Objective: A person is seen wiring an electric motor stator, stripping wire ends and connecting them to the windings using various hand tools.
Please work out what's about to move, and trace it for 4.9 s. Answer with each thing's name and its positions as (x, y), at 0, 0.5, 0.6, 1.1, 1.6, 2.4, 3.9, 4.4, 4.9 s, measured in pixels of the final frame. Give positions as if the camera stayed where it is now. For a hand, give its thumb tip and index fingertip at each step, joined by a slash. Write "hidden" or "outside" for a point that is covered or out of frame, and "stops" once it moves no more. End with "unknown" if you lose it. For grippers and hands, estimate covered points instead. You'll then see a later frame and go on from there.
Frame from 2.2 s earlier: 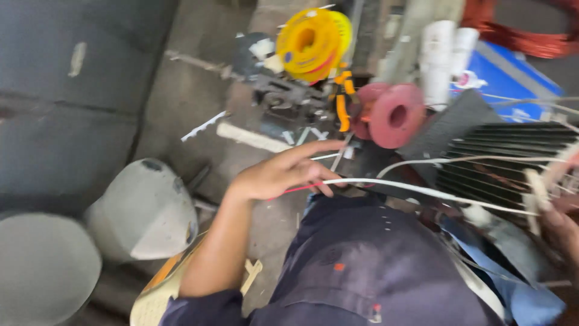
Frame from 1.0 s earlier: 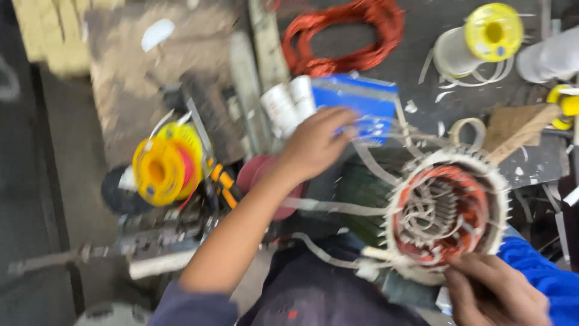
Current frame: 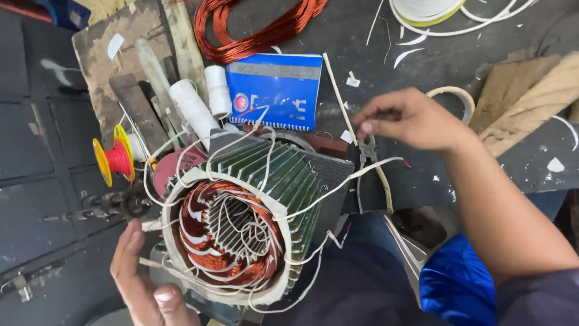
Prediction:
thin copper tie wire: hidden hidden hidden hidden hidden hidden outside (301, 292) (317, 284)
white sleeved lead wire with red tip: (271, 149) (297, 115) (303, 122) (346, 139) (309, 121) hidden hidden hidden hidden
left hand: (162, 292)/(139, 237) (152, 285)/(138, 235) (150, 285)/(135, 234) (148, 286)/(135, 236) (132, 291)/(127, 239) outside/(130, 304) outside/(139, 287) (137, 323)/(138, 281) (142, 310)/(143, 272)
right hand: (360, 130)/(352, 124) (304, 125)/(303, 124) (308, 129)/(314, 134) (308, 139)/(316, 143) (313, 132)/(319, 132) (339, 163)/(339, 143) (318, 299)/(272, 242) (305, 251)/(257, 196) (292, 203)/(262, 193)

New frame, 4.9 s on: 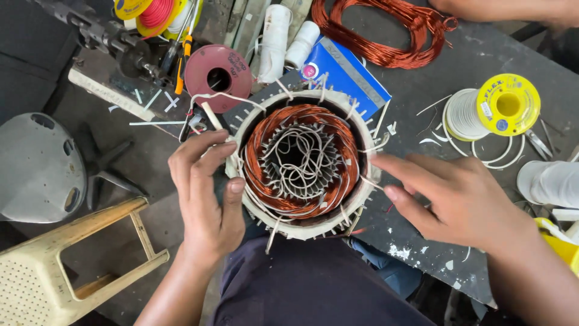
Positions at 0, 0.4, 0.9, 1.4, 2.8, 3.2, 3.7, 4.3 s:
white sleeved lead wire with red tip: (373, 185) (404, 261) (288, 311) (203, 301) (227, 304) (234, 302) (248, 291) (224, 316)
left hand: (233, 183)/(232, 148) (225, 202)/(228, 176) outside outside/(150, 315) outside/(142, 324) outside outside/(188, 323) outside
right hand: (397, 187)/(379, 164) (397, 249)/(384, 243) (319, 244)/(326, 243) outside (217, 308)/(209, 294) (216, 313)/(207, 298) (223, 305)/(215, 303) (214, 284)/(214, 277)

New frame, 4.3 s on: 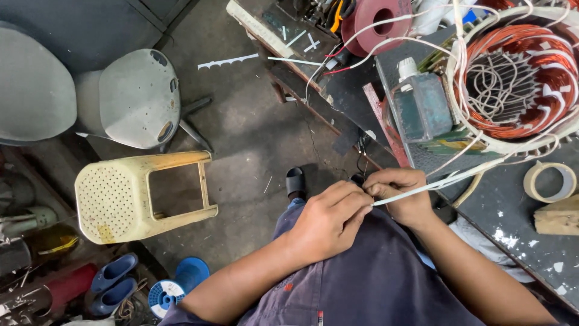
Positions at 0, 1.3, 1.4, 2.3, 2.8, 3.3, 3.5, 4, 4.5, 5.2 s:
white sleeved lead wire with red tip: (423, 188) (433, 197) (433, 196) (404, 217) (411, 217) (443, 211) (444, 212) (450, 215) (409, 224) (449, 214)
left hand: (371, 204)/(375, 203) (370, 207)/(371, 210) (371, 208)/(375, 211) (378, 220)/(379, 218) (379, 219)/(379, 218) (382, 220)/(382, 223) (386, 223)/(390, 226) stops
right hand: (368, 186)/(366, 182) (386, 236)/(382, 227) (382, 223)/(378, 219) (417, 213)/(390, 194) (402, 235)/(399, 231) (409, 247)/(399, 233) (396, 230)/(391, 226) (395, 208)/(391, 183) (410, 213)/(408, 213) (409, 240)/(405, 236)

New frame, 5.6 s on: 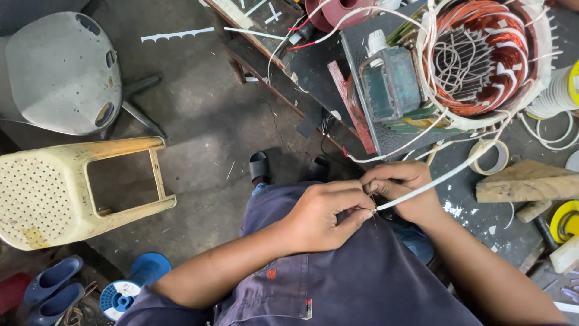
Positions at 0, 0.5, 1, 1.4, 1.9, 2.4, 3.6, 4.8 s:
white sleeved lead wire with red tip: (423, 188) (389, 204) (420, 197) (427, 197) (430, 198) (429, 196) (409, 179) (411, 196)
thin copper tie wire: (375, 216) (374, 214) (373, 213) (375, 210) (370, 224) (374, 221) (358, 220) (372, 217)
left hand: (369, 208)/(373, 214) (365, 207)/(369, 207) (363, 210)/(364, 211) (367, 206)/(370, 213) (372, 211)/(376, 217) (376, 224)/(373, 218) (359, 208)/(371, 195) (372, 220)/(389, 212)
right hand: (366, 184)/(363, 184) (408, 200)/(376, 184) (389, 222)/(388, 222) (385, 227)/(382, 221) (363, 196)/(358, 194) (375, 217)/(376, 207) (362, 208)/(365, 205) (380, 219)/(368, 222)

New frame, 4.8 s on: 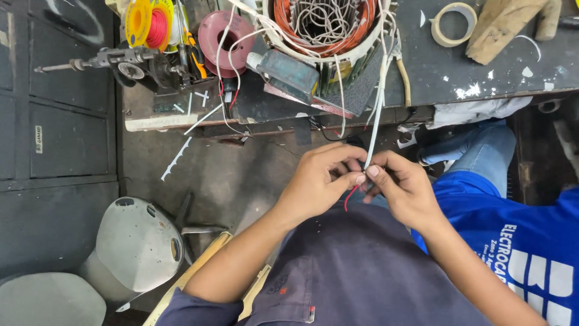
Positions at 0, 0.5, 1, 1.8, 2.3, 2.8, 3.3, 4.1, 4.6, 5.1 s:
thin copper tie wire: (365, 172) (368, 177) (370, 190) (363, 179) (369, 182) (373, 193) (372, 180) (420, 243) (375, 184) (380, 153)
left hand: (362, 176)/(368, 159) (360, 177)/(369, 164) (357, 180)/(359, 173) (360, 179)/(366, 164) (362, 180)/(368, 169) (365, 185)/(370, 171) (363, 182)/(368, 169) (364, 185)/(368, 170) (369, 184)/(369, 167) (360, 177)/(362, 164)
right hand: (371, 168)/(365, 178) (365, 170)/(370, 177) (412, 217)/(413, 232) (369, 173)/(368, 175) (372, 181)/(373, 198) (381, 188)/(379, 178) (376, 174)/(373, 188) (376, 180)/(369, 177) (378, 175)/(371, 176) (375, 172)/(375, 169)

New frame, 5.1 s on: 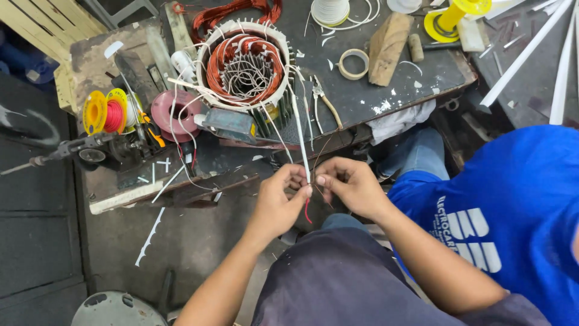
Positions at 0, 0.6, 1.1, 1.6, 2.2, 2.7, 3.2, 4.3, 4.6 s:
white sleeved lead wire with red tip: (301, 145) (301, 143) (303, 147) (292, 143) (296, 135) (295, 138) (300, 141) (307, 127) (306, 124)
thin copper tie wire: (317, 163) hidden hidden hidden hidden (314, 183) hidden (326, 141) (317, 168)
left hand: (309, 188)/(307, 176) (308, 179)/(305, 164) (309, 176)/(306, 165) (290, 177)/(289, 165) (308, 174)/(304, 164) (302, 174)/(301, 166) (300, 174)/(301, 168) (306, 162)/(306, 153) (303, 167)/(304, 157)
right hand: (318, 179)/(317, 177) (321, 176)/(325, 178) (325, 173)/(322, 179) (315, 183)/(315, 183) (311, 164)/(307, 161) (315, 176)/(311, 173) (306, 170)/(306, 178) (313, 154)/(311, 164) (318, 158)/(318, 153)

